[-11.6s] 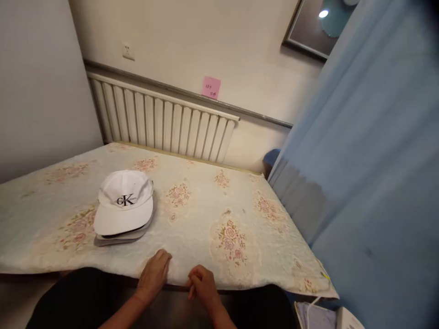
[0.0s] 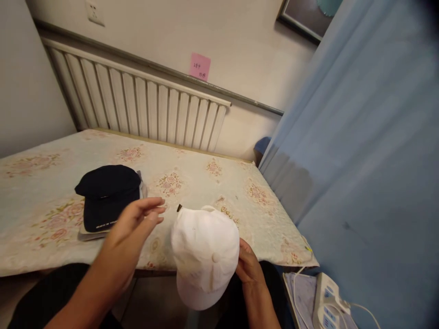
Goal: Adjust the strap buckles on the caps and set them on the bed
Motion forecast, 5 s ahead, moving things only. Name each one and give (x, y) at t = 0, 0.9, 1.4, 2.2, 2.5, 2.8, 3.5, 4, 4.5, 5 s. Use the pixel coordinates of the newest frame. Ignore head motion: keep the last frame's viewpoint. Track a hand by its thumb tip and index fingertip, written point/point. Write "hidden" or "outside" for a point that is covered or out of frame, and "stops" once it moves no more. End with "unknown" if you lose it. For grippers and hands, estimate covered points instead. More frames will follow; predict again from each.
white CK baseball cap: (204, 254) (188, 293) (185, 308) (185, 303) (183, 304) (181, 307) (182, 300) (170, 289) (183, 266) (190, 267)
left hand: (152, 219)/(154, 207) (184, 245)/(176, 255) (187, 262)/(185, 255) (191, 256)/(191, 252) (190, 259)/(189, 252) (188, 259)/(187, 256) (182, 250)/(186, 243) (163, 219)/(166, 220) (163, 226)/(167, 228) (168, 250)/(176, 236)
right hand: (233, 246)/(228, 235) (223, 252)/(219, 257) (211, 237)/(207, 245) (194, 245)/(193, 252) (187, 253)/(190, 255) (189, 246)/(189, 256) (197, 236)/(193, 246) (200, 245)/(193, 247) (215, 226)/(210, 218) (223, 214)/(217, 214)

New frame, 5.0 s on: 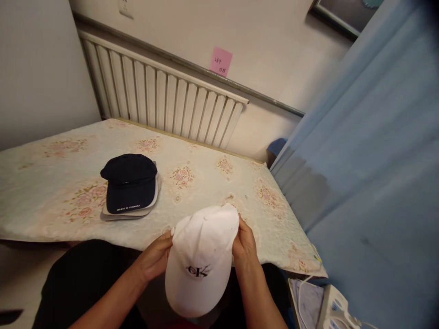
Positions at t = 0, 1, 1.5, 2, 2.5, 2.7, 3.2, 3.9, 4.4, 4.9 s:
white CK baseball cap: (202, 258) (204, 255) (205, 255) (206, 248) (205, 250) (206, 251) (202, 256) (198, 237) (205, 234) (204, 215)
left hand: (182, 238)/(189, 226) (187, 234)/(195, 227) (190, 232)/(201, 229) (190, 235)/(199, 223) (189, 226)/(201, 225) (185, 222)/(196, 219) (183, 216)/(198, 217) (185, 215)/(192, 206) (183, 214)/(189, 203) (196, 213)/(201, 200)
right hand: (235, 211)/(230, 210) (231, 240)/(228, 221) (233, 234)/(219, 230) (231, 234)/(216, 228) (229, 235)/(211, 233) (229, 234)/(211, 233) (230, 242)/(223, 237) (217, 267)/(208, 258) (228, 254)/(220, 249) (235, 246)/(227, 237)

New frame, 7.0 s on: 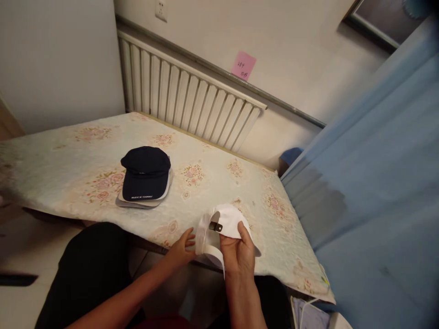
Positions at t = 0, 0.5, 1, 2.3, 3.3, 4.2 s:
white CK baseball cap: (222, 227) (216, 225) (213, 226) (210, 233) (205, 220) (193, 230)
right hand: (240, 219)/(236, 208) (235, 222)/(232, 211) (233, 220)/(233, 209) (225, 224)/(224, 216) (214, 200)/(214, 196) (198, 202)/(202, 201)

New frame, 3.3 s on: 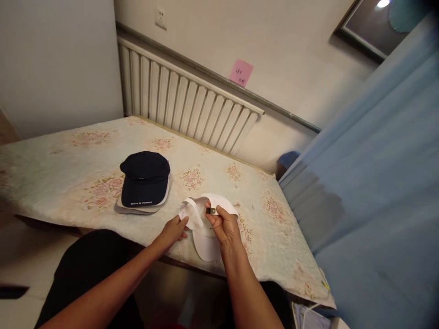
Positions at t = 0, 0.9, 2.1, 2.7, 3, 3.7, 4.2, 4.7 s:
white CK baseball cap: (206, 226) (194, 236) (190, 242) (191, 242) (190, 240) (190, 240) (188, 237) (194, 236)
left hand: (189, 218)/(187, 223) (182, 220)/(187, 218) (187, 221)/(184, 222) (187, 223)/(186, 223) (188, 222)/(185, 225) (184, 229)/(191, 225) (188, 210)/(184, 213) (188, 209)/(187, 217)
right hand: (215, 206)/(215, 202) (199, 208)/(203, 207) (190, 214)/(197, 214) (191, 216)/(196, 215) (196, 213)/(199, 214) (198, 212)/(201, 214) (198, 212)/(201, 212) (206, 210)/(212, 211)

